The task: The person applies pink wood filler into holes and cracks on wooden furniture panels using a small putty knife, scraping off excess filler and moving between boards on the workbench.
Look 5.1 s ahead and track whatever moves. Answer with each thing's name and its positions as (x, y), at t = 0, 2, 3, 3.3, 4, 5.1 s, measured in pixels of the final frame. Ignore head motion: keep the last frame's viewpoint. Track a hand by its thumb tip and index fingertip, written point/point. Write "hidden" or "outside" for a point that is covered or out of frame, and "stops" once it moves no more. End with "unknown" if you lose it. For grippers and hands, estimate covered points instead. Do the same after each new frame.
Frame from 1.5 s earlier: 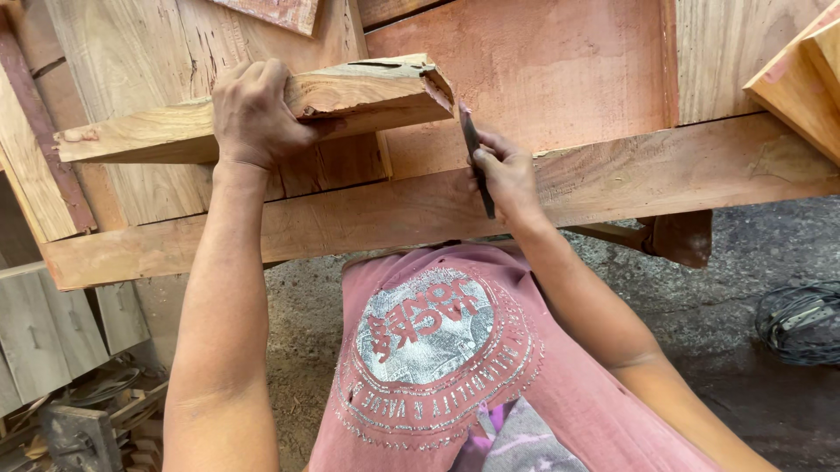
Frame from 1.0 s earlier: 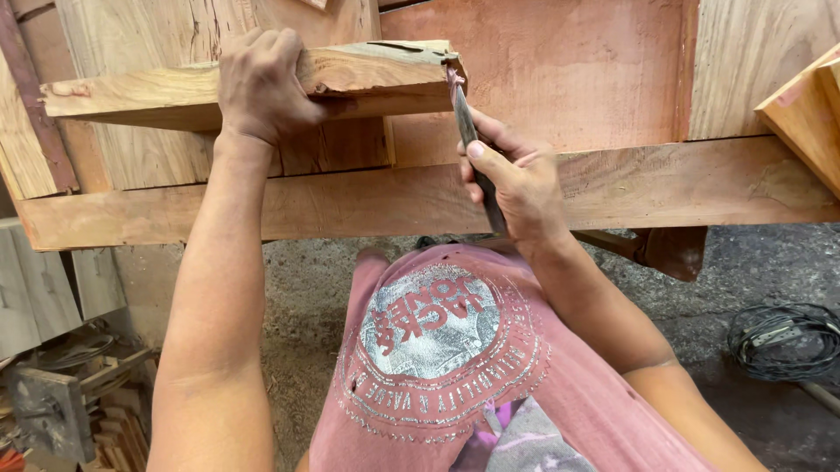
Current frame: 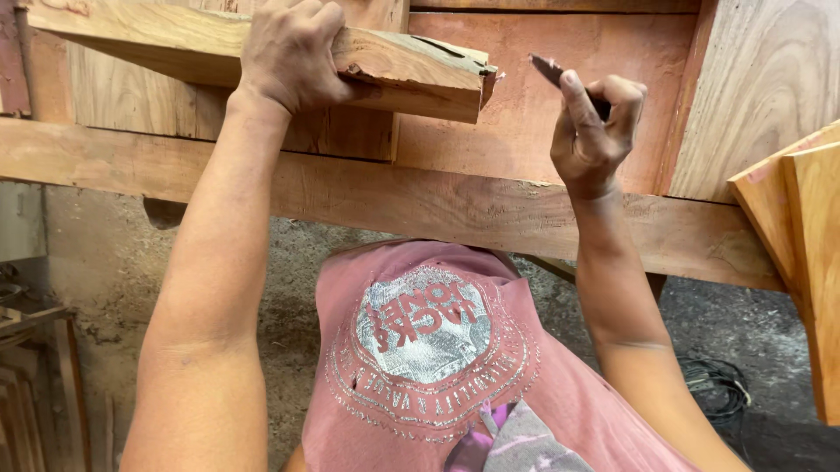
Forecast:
wooden board with grooved end: (256, 55) (276, 57) (312, 80) (303, 106) (344, 54) (304, 54)
small metal putty knife: (577, 89) (548, 125) (568, 203) (523, 256) (499, 295) (453, 227)
left hand: (351, 62)/(328, 49) (372, 66)/(352, 32) (382, 95)/(378, 72) (365, 129)/(379, 103) (395, 72)/(379, 26) (405, 73)/(399, 34)
right hand: (559, 92)/(556, 78) (539, 126)/(524, 108) (568, 212)/(570, 197) (520, 263)/(528, 250) (497, 298)/(512, 291) (457, 234)/(464, 220)

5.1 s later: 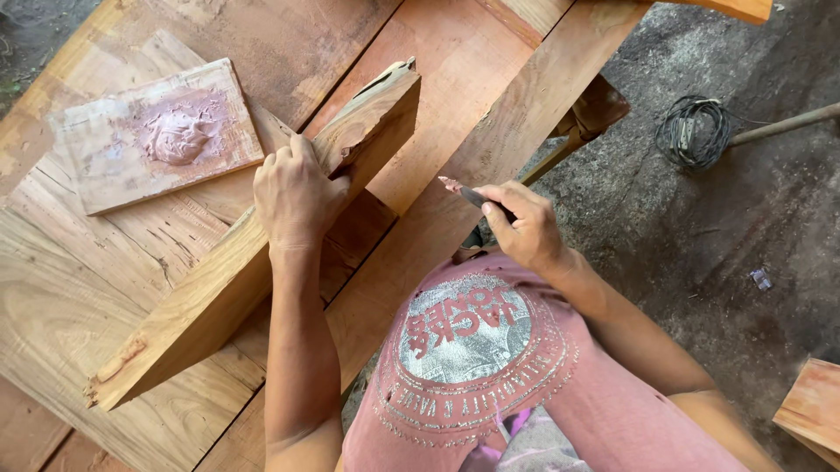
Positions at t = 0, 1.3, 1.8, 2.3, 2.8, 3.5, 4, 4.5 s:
wooden board with grooved end: (262, 243) (332, 282) (342, 273) stops
small metal putty knife: (480, 202) (429, 191) (434, 199) (434, 199) (434, 199) (434, 199) (421, 198) (425, 187)
left hand: (335, 173)/(305, 157) (434, 276)/(412, 240) (405, 257)/(395, 253) (601, 195)/(595, 200) (708, 183)/(697, 182) (568, 199)/(565, 200) (409, 261)/(404, 264) (385, 265)/(375, 263)
right hand: (488, 201)/(481, 188) (437, 197)/(431, 184) (502, 209)/(502, 197) (718, 204)/(719, 197) (782, 201)/(783, 193) (701, 165)/(701, 156) (443, 217)/(445, 197) (442, 189)/(446, 180)

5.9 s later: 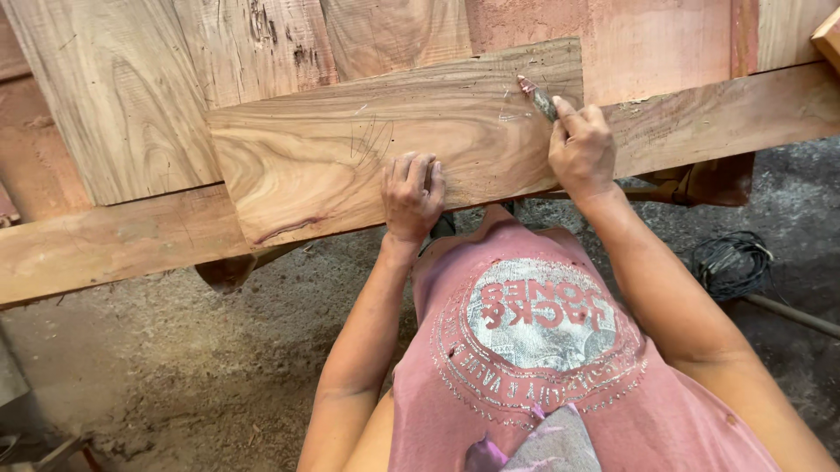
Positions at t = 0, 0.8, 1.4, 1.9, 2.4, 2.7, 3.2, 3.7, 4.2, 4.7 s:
wooden board with grooved end: (398, 142) (398, 142) (398, 142) (398, 142) (398, 142) (398, 142) (400, 140) (398, 160) (401, 49) (306, 70)
small metal putty knife: (550, 110) outside outside outside (698, 196) (672, 179) (531, 52) (568, 75) (727, 126) (649, 83)
left hand: (436, 166)/(432, 158) (435, 62)/(397, 46) (429, 67)/(387, 53) (429, 61)/(391, 47) (510, 207)/(510, 130) (503, 183)/(520, 127) (500, 212)/(498, 156) (485, 208)/(496, 174) (479, 166)/(462, 117) (350, 261)/(275, 281)
right hand: (547, 126)/(544, 100) outside unknown

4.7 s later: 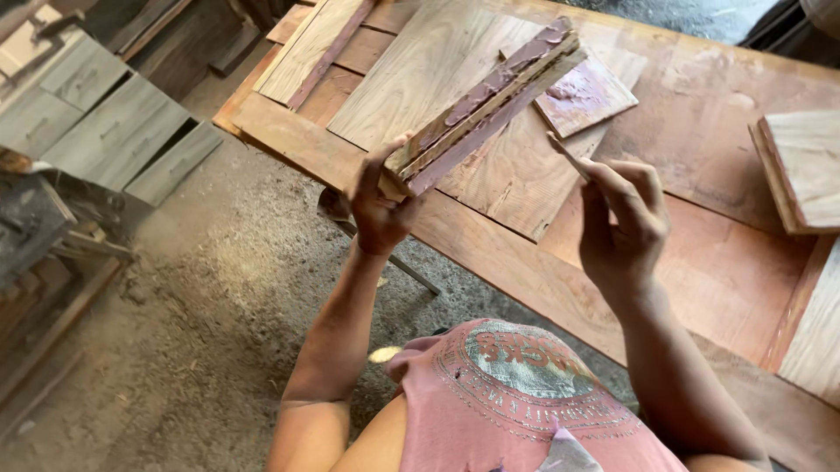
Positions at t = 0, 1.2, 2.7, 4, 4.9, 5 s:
wooden board with grooved end: (472, 118) (461, 101) (439, 72) (419, 82) (449, 65) (449, 64)
small metal putty knife: (588, 174) (603, 76) (622, 153) (595, 55) outside outside
left hand: (419, 180)/(396, 140) (414, 163)/(382, 123) (399, 132)/(342, 94) (396, 120)/(358, 98) (414, 120)/(371, 105) (414, 120)/(374, 109)
right hand: (591, 182)/(590, 164) (599, 86)/(574, 67) (629, 155)/(625, 145) (602, 65)/(598, 48) (590, 11)/outside outside

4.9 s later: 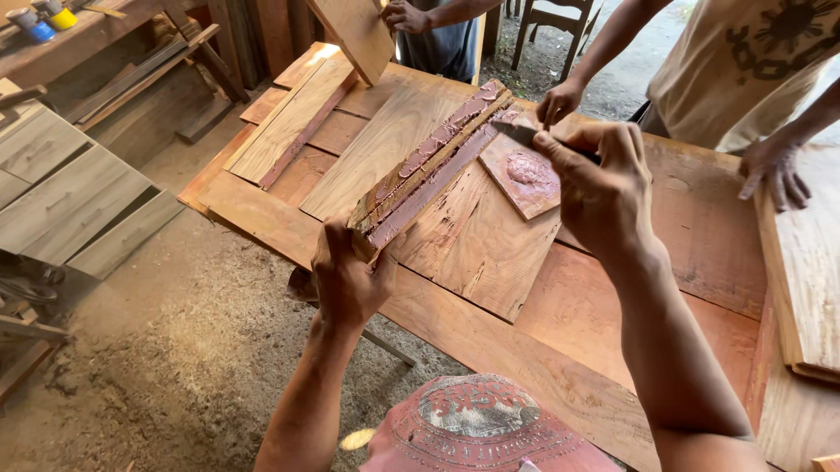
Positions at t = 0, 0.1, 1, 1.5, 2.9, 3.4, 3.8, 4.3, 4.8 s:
wooden board with grooved end: (427, 177) (426, 176) (423, 166) (419, 161) (423, 162) (395, 171) (364, 187) (360, 184) (370, 162)
small metal putty knife: (558, 146) (558, 132) hidden hidden (535, 136) (586, 133) (553, 202) (552, 212) (552, 124)
left hand: (398, 235)/(357, 223) (399, 234)/(359, 225) (395, 221)/(355, 199) (389, 217)/(360, 199) (392, 217)/(354, 198) (380, 205)/(314, 191) (355, 220)/(300, 208) (344, 217)/(280, 200) (353, 176)/(288, 164)
right hand: (552, 153)/(537, 140) (560, 138)/(545, 127) (487, 201)/(464, 192) (436, 201)/(418, 196) (488, 139)/(470, 134) (598, 140)/(582, 134) (550, 203)/(541, 197) (545, 209)/(534, 205) (555, 141)/(551, 122)

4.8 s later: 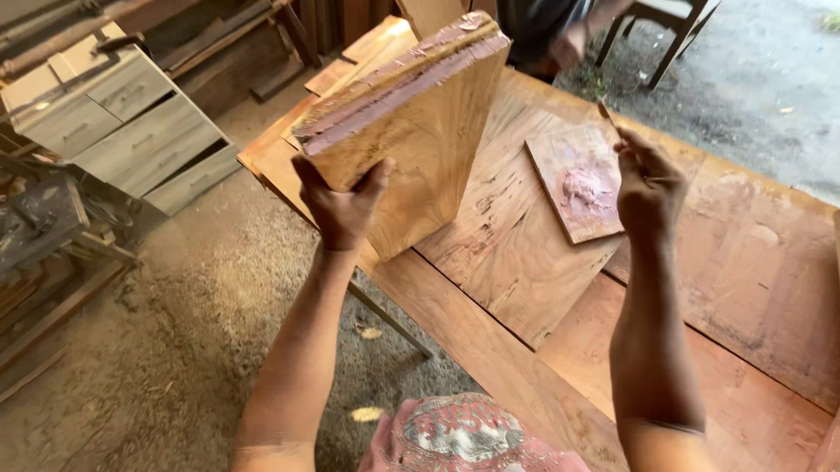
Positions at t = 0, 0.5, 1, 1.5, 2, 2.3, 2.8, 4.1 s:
wooden board with grooved end: (409, 151) (421, 156) (423, 157) (432, 162) (433, 156) (434, 157) (427, 158) (447, 169)
small metal putty knife: (622, 135) (597, 31) (563, 23) (526, 24) (549, 6) (574, 29) (612, 65) (657, 168)
left hand: (390, 163)/(326, 142) (407, 164)/(346, 147) (408, 166)/(347, 145) (416, 170)/(353, 158) (419, 171)/(358, 155) (419, 169)/(357, 153) (415, 174)/(355, 157) (429, 208)/(369, 189)
right hand: (622, 155)/(622, 133) (555, 42)/(552, 43) (523, 29)/(531, 35) (486, 60)/(492, 61) (476, 30)/(472, 49) (494, 34)/(498, 42) (600, 78)/(604, 41) (658, 164)/(656, 154)

